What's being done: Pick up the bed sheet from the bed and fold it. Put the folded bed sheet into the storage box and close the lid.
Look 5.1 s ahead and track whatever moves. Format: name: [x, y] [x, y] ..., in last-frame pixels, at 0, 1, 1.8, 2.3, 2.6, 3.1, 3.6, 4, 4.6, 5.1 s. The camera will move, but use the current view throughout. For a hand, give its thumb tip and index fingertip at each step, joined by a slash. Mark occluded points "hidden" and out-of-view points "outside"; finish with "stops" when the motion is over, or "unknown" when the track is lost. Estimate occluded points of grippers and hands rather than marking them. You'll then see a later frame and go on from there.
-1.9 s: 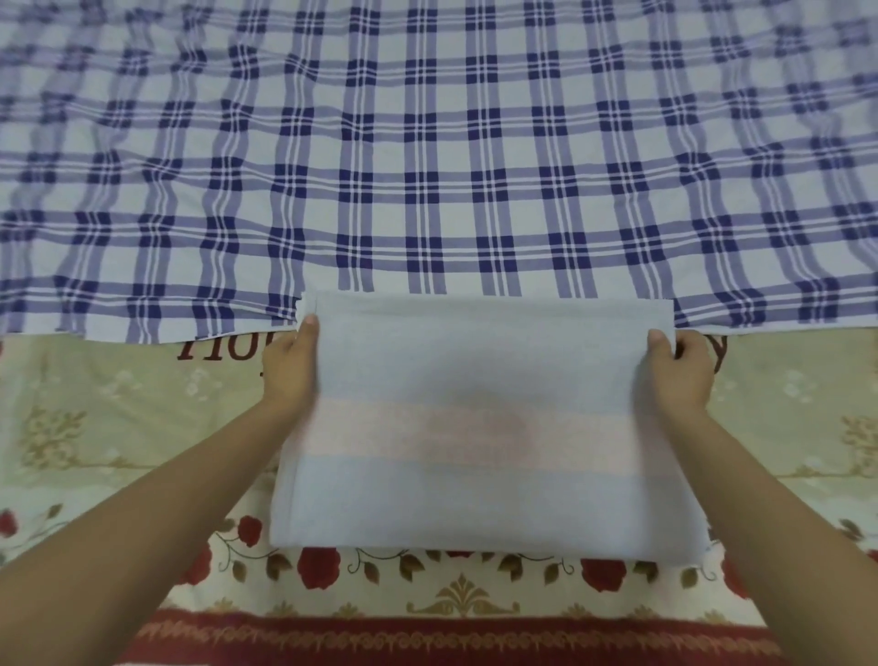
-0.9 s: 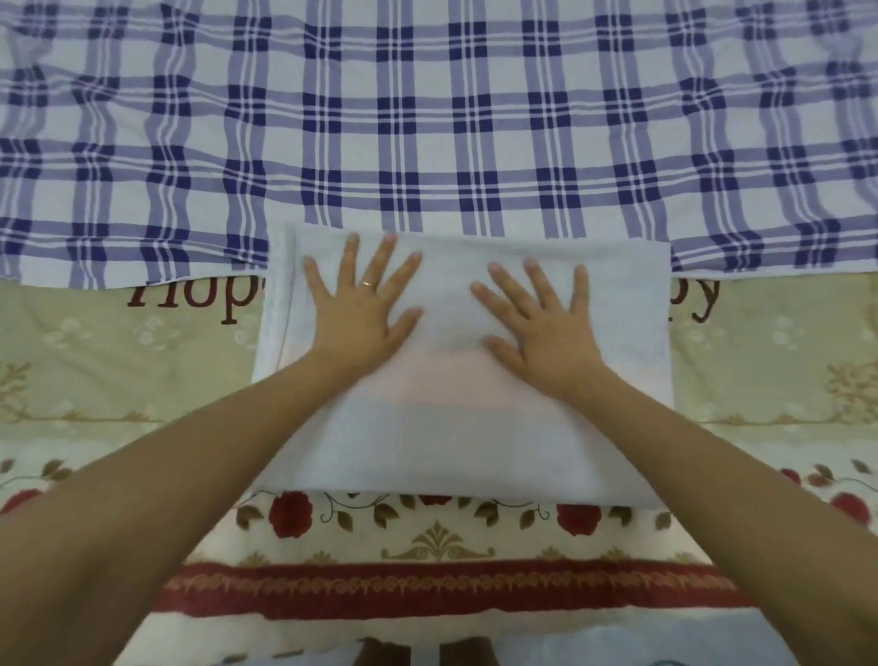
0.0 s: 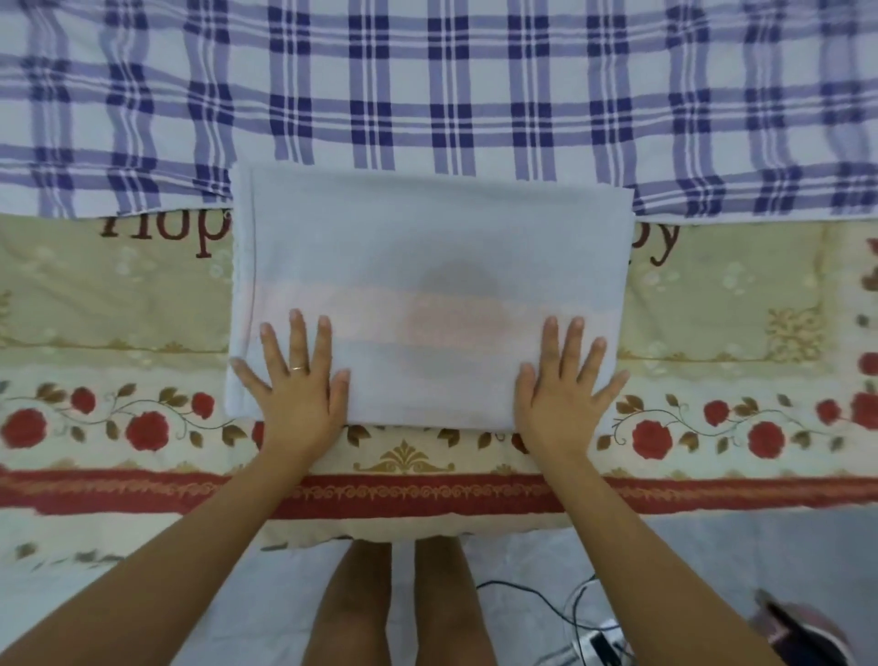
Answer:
folded pale blue striped bed sheet: [431, 299] [425, 302] [164, 303] outside outside outside stops
white plastic storage box lid: hidden hidden [82, 605] [82, 605] [82, 605] [82, 605] [64, 586] [69, 573] [7, 633] outside
left hand: [343, 366]/[323, 319] [293, 327]/[223, 318] outside outside outside outside outside outside outside outside
right hand: [532, 363]/[556, 324] [553, 307]/[634, 292] [221, 280]/[242, 287] outside outside outside [54, 598]/[43, 552] [78, 570]/[85, 530] [30, 606]/[48, 553] outside

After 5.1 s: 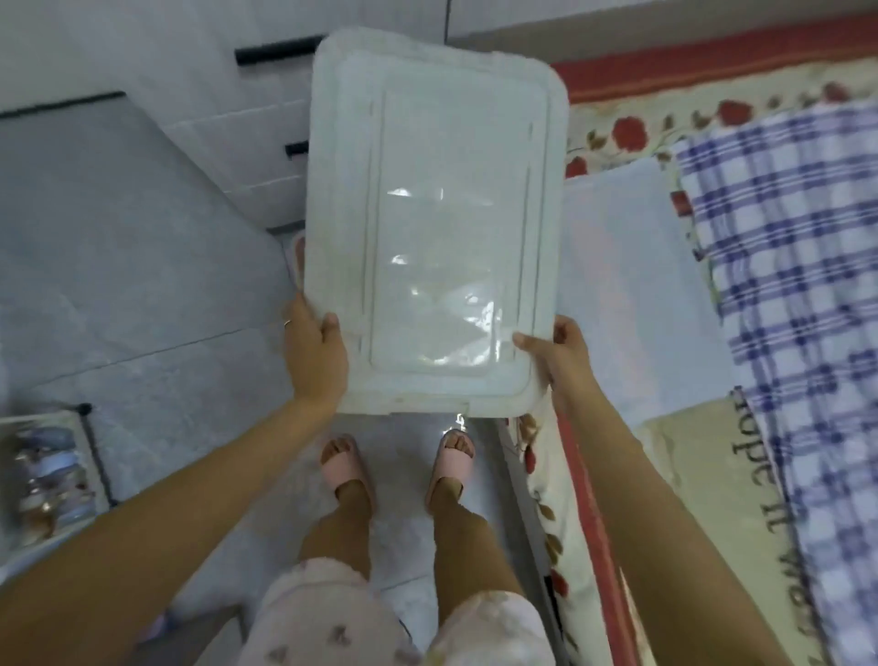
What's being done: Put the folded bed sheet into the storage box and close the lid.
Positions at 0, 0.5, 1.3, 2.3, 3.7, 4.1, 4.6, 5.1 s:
folded pale blue striped bed sheet: [634, 288] [634, 288] [634, 288] [543, 323] [394, 350] [394, 323] [395, 337] [431, 309]
white plastic storage box lid: [434, 227] outside [752, 505] [753, 497] stops
left hand: [324, 313]/[305, 287] [661, 323]/[685, 308] [637, 391]/[672, 406] [512, 388]/[493, 365] [349, 352]/[341, 327] [353, 326]/[343, 302] [346, 322]/[341, 303] [364, 297]/[358, 261]
right hand: [512, 341]/[536, 325] outside [699, 454]/[695, 454] [565, 423]/[570, 446] [420, 308]/[414, 282] [412, 294]/[408, 273] [410, 294]/[407, 277] [488, 265]/[489, 237]

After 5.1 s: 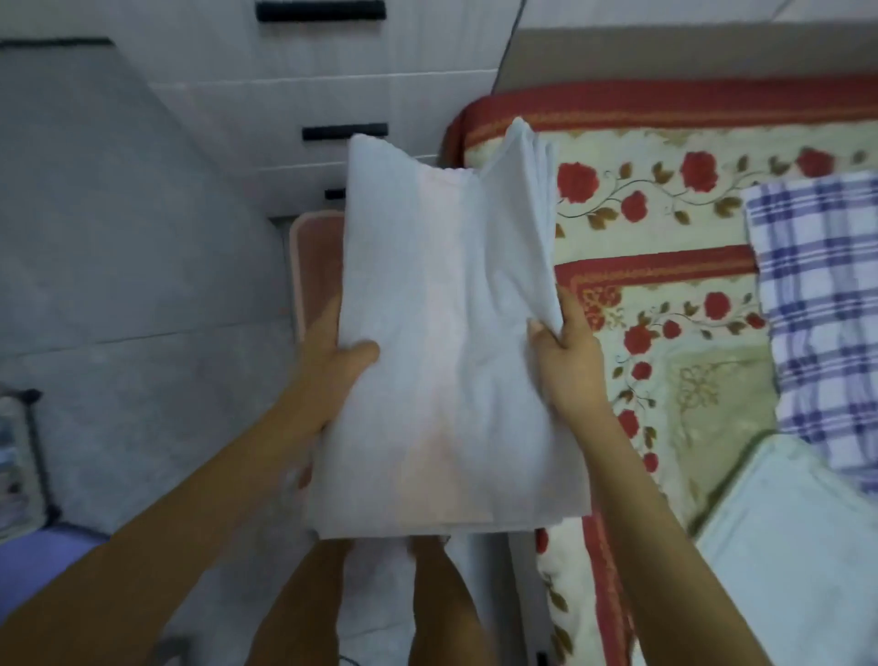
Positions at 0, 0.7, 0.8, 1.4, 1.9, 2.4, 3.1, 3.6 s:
folded pale blue striped bed sheet: [447, 346] [663, 407] [665, 411] [749, 356] [753, 353] [703, 332] [694, 329] [683, 328]
left hand: [382, 350]/[378, 299] [545, 453]/[516, 424] [537, 460]/[514, 432] [700, 276]/[673, 285] [666, 345]/[653, 302] [640, 285]/[612, 278] [660, 298]/[668, 254] [659, 277]/[657, 227]
right hand: [537, 320]/[541, 284] [645, 494]/[651, 487] [639, 508]/[648, 498] [827, 391]/[782, 397] [780, 378]/[794, 370] [762, 350]/[759, 357] [691, 300]/[685, 270] [730, 296]/[770, 288]

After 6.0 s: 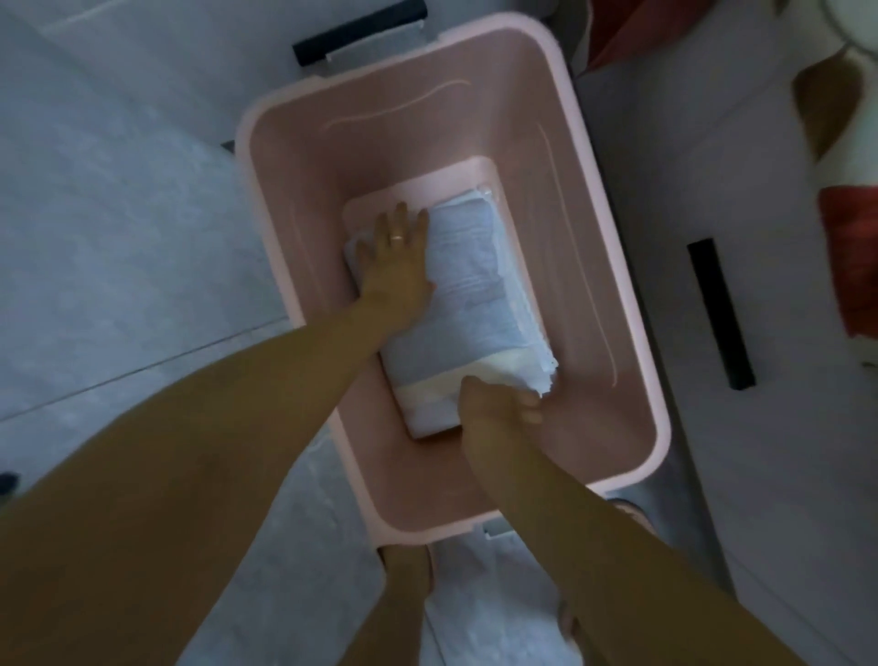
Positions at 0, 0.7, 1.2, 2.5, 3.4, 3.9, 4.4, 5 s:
white plastic storage box lid: outside outside outside hidden [426, 343] [451, 300] [449, 263] [458, 267]
left hand: [432, 282]/[422, 212] [427, 346]/[441, 298] unknown
right hand: [470, 386]/[520, 386] [495, 365]/[471, 334] unknown

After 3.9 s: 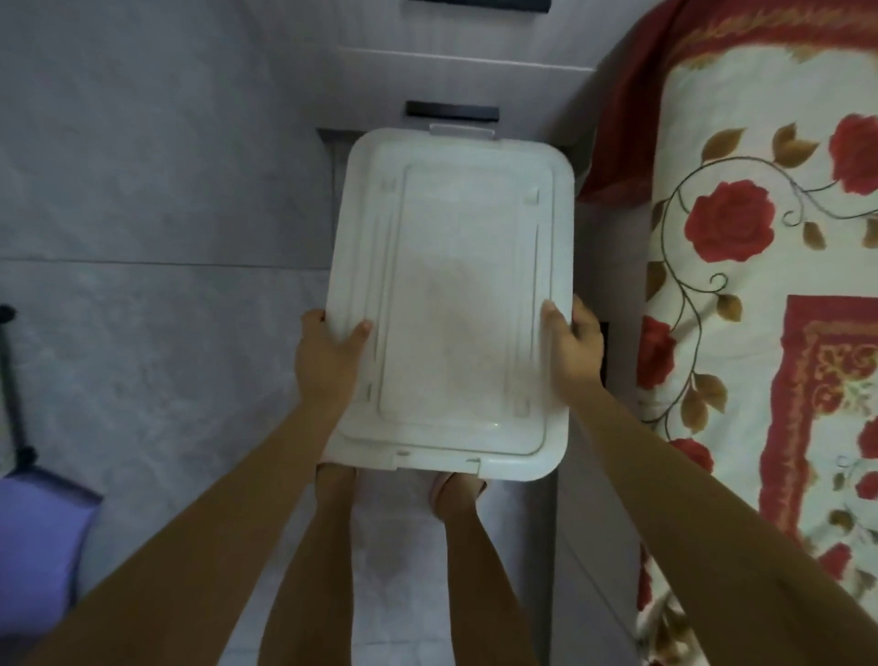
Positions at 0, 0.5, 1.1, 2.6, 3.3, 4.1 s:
white plastic storage box lid: [450, 302] [455, 279] [458, 282] [450, 282] stops
left hand: [367, 318]/[330, 315] [382, 318]/[346, 316] [384, 334]/[347, 326] [426, 306]/[371, 205] stops
right hand: [550, 301]/[553, 293] [542, 300]/[551, 286] [539, 313]/[550, 301] [457, 157]/[458, 128] [436, 145]/[435, 122] [436, 146]/[433, 115]

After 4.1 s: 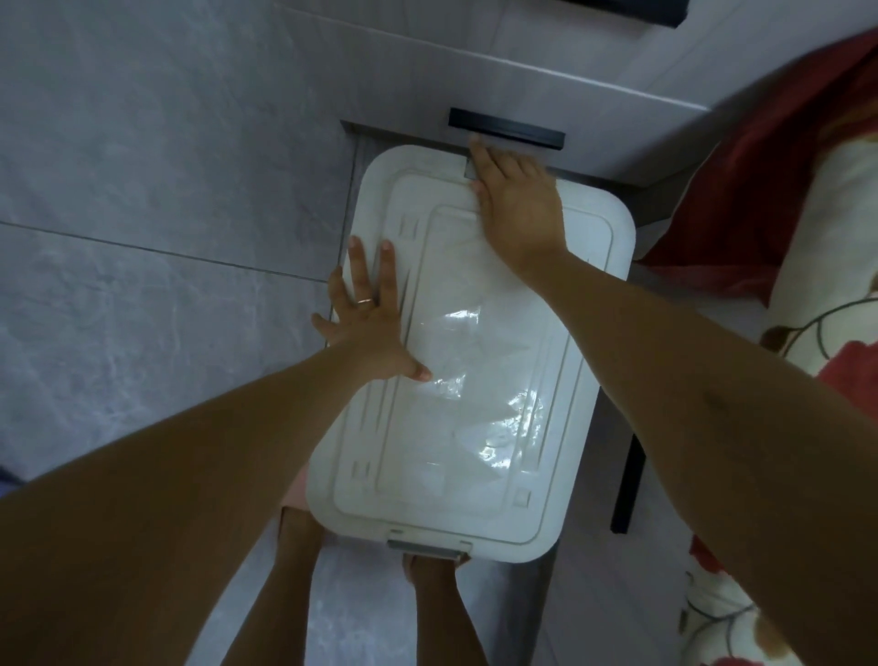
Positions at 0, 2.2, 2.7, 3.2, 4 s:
left hand: [431, 376]/[382, 240] [385, 477]/[442, 401] [388, 481]/[445, 405] [386, 473]/[443, 399] [388, 471]/[446, 400]

